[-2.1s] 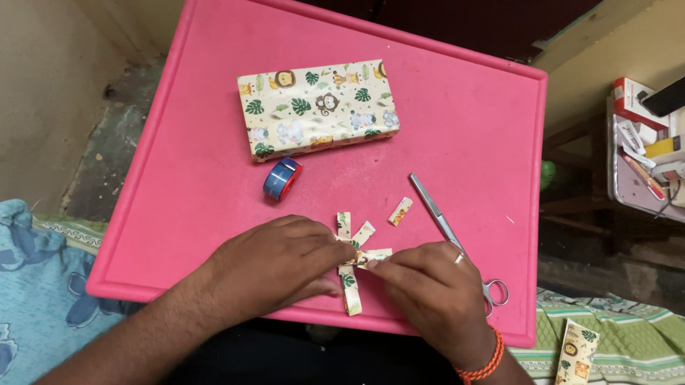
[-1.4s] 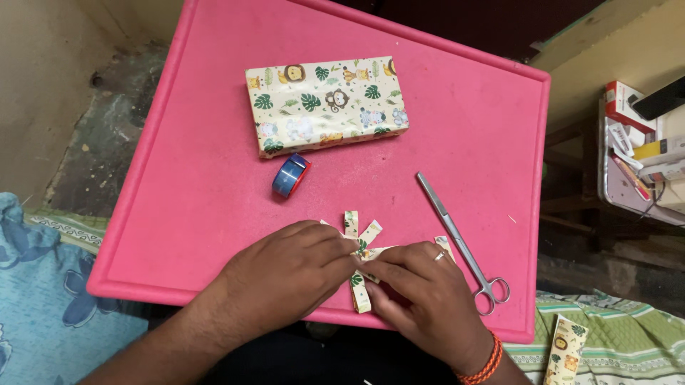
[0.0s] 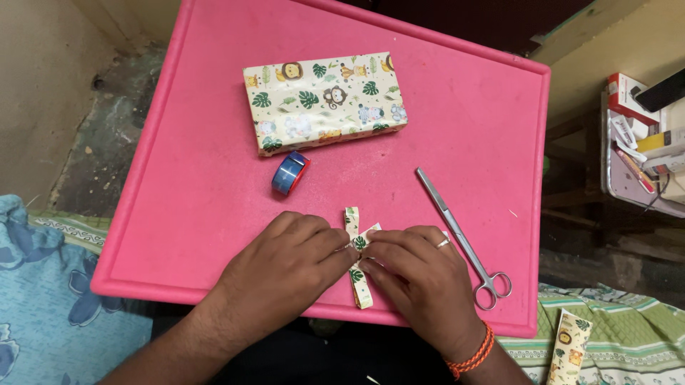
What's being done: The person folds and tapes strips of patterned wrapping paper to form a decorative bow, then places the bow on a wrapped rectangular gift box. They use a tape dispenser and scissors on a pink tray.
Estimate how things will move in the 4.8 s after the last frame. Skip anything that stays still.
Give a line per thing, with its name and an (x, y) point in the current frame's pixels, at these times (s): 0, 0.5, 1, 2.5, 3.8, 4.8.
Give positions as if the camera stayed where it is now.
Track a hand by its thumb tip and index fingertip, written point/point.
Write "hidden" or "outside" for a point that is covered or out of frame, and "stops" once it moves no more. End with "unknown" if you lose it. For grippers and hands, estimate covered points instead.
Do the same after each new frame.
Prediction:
patterned paper bow: (359, 252) (361, 252) (359, 253) (363, 267) (366, 263) (366, 276)
blue and red tape dispenser: (290, 174) (290, 174) (290, 174) (325, 216) (326, 201) (336, 213)
left hand: (335, 273)/(351, 249) (336, 278)/(350, 258) (336, 286)/(354, 262) (336, 281)/(347, 266) (336, 291)/(340, 279) (336, 289)/(344, 285)
right hand: (365, 267)/(370, 249) (367, 265)/(368, 250) (368, 265)/(369, 252) (352, 229)/(349, 212) (362, 187)/(359, 191) (370, 201)/(383, 193)

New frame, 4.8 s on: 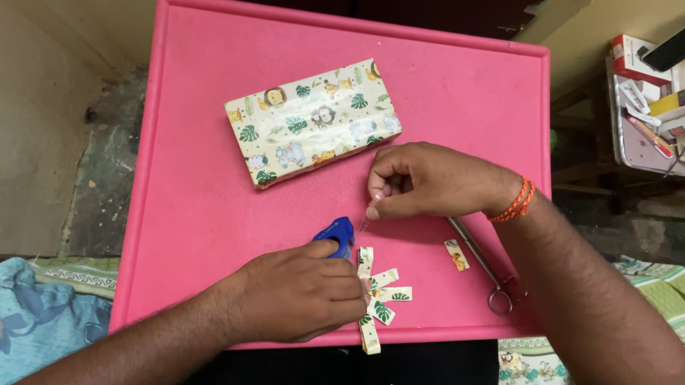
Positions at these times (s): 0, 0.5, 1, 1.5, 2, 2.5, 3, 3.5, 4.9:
patterned paper bow: (377, 296) (378, 299) (386, 306) (375, 280) stops
blue and red tape dispenser: (337, 236) (341, 241) (347, 236) (276, 228) (281, 236) (281, 232) (278, 228) (272, 235) (276, 226)
left hand: (347, 315)/(355, 308) (347, 317)/(359, 314) (356, 322)/(363, 315) (341, 325)/(364, 284) (340, 326)/(366, 283) (343, 327)/(366, 280) (335, 327)/(359, 284) (342, 330)/(360, 285) (343, 320)/(359, 279)
right hand: (371, 219)/(385, 208) (352, 224)/(367, 207) (381, 196)/(386, 187) (416, 275)/(417, 277) (386, 284)/(388, 270) (377, 278)/(388, 279) (367, 279)/(386, 277) (366, 279)/(387, 272) (394, 288)/(386, 270)

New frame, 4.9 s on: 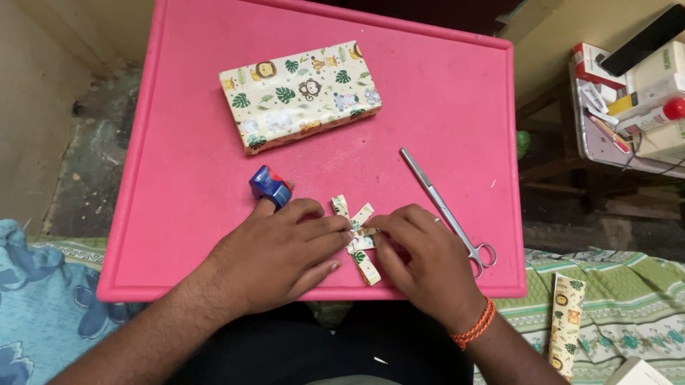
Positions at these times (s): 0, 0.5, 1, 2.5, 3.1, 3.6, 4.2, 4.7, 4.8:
patterned paper bow: (356, 235) (355, 235) (358, 234) (368, 220) (371, 216) stops
blue and red tape dispenser: (271, 186) (272, 187) (272, 188) hidden (291, 212) (333, 245) (331, 242) (327, 254) (327, 258)
left hand: (331, 269)/(346, 234) (331, 267)/(342, 236) (330, 264)/(345, 232) (263, 207)/(258, 185) (288, 246)/(282, 199) (309, 280)/(324, 246) (311, 276)/(330, 241) (310, 281)/(324, 224) (313, 290)/(328, 231)
right hand: (378, 241)/(371, 225) (370, 241)/(365, 225) (370, 245)/(364, 229) (385, 238)/(377, 225) (376, 242)/(369, 223) (356, 251)/(346, 217) (367, 241)/(362, 226) (361, 269)/(353, 242) (356, 271)/(353, 250)

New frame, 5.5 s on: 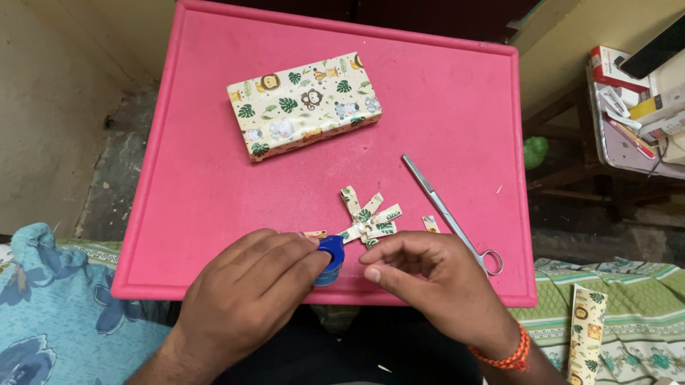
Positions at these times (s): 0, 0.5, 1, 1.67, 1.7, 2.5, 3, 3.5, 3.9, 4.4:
patterned paper bow: (365, 222) (365, 222) (365, 222) (365, 222) (365, 222) (365, 222) (365, 222) (365, 222) (375, 247) (391, 223)
blue and red tape dispenser: (327, 260) (307, 269) (324, 346) (276, 352) (281, 352) (230, 207) (218, 199) stops
small patterned paper strip: (430, 225) (430, 225) (430, 225) (430, 225) (430, 225) (430, 225) (430, 225) (427, 239) (404, 269) (418, 251)
small patterned paper strip: (315, 234) (315, 234) (315, 234) (315, 234) (315, 234) (315, 234) (326, 267) (340, 266) (353, 270) (363, 246)
left hand: (310, 275)/(320, 252) (285, 279)/(290, 254) (311, 344)/(299, 329) (268, 358)/(246, 340) (273, 354)/(251, 339) (239, 227)/(222, 180) (302, 271)/(322, 252) (322, 279)/(322, 260) (339, 283)/(340, 270) (354, 252)/(354, 233)
right hand: (373, 274)/(365, 265) (392, 250)/(386, 244) (354, 300)/(351, 295) (323, 306)/(335, 289) (324, 307)/(339, 289) (385, 234)/(395, 183) (429, 259)/(453, 191) (440, 258)/(448, 198) (409, 278)/(424, 217) (426, 252)/(436, 191)

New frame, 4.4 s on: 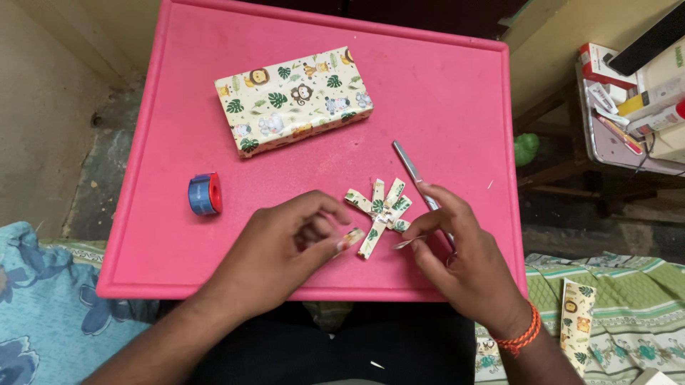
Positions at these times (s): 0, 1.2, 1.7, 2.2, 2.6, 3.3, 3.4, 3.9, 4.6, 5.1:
small patterned paper strip: (406, 243) (379, 223) hidden hidden hidden hidden hidden hidden hidden hidden
left hand: (343, 245)/(343, 226) (360, 230)/(359, 221) (357, 229)/(357, 219) (344, 245)/(358, 226) (336, 253)/(364, 221) (338, 252)/(361, 219) (338, 251)/(361, 217) (338, 249)/(360, 221) (338, 246)/(357, 221) (356, 246)/(367, 219)
right hand: (415, 245)/(425, 183) (386, 232)/(405, 173) (377, 231)/(381, 185) (378, 233)/(383, 190) (382, 217)/(389, 219) (376, 217)/(391, 218) (376, 217)/(391, 216) (375, 218)/(392, 212) (385, 208)/(401, 196) (394, 228)/(382, 214)

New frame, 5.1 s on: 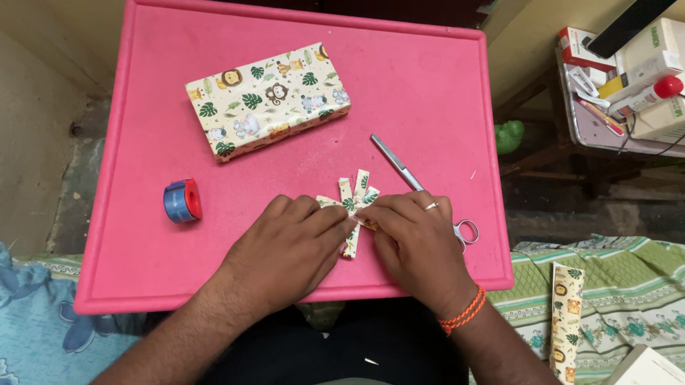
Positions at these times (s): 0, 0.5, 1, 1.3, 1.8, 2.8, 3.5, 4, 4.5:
patterned paper bow: (353, 212) (353, 210) (354, 217) (354, 213) (373, 223) (356, 229) (368, 175) (349, 82) (332, 81)
wrapped gift box: (268, 102) (268, 102) (268, 102) (268, 102) (268, 102) (268, 102) (268, 102) (278, 108) (296, 131)
left hand: (338, 248)/(347, 221) (328, 248)/(349, 223) (327, 232)/(342, 192) (333, 219)/(343, 202) (357, 243)/(359, 211) (348, 219)/(352, 202) (304, 170)/(304, 128) (272, 139)/(248, 84) (288, 132)/(272, 90)
right hand: (376, 228)/(363, 214) (369, 239)/(358, 208) (375, 230)/(365, 214) (368, 247)/(361, 218) (381, 234)/(374, 219) (364, 223)/(363, 213) (385, 173)/(379, 167) (369, 77)/(379, 60) (348, 80)/(364, 93)

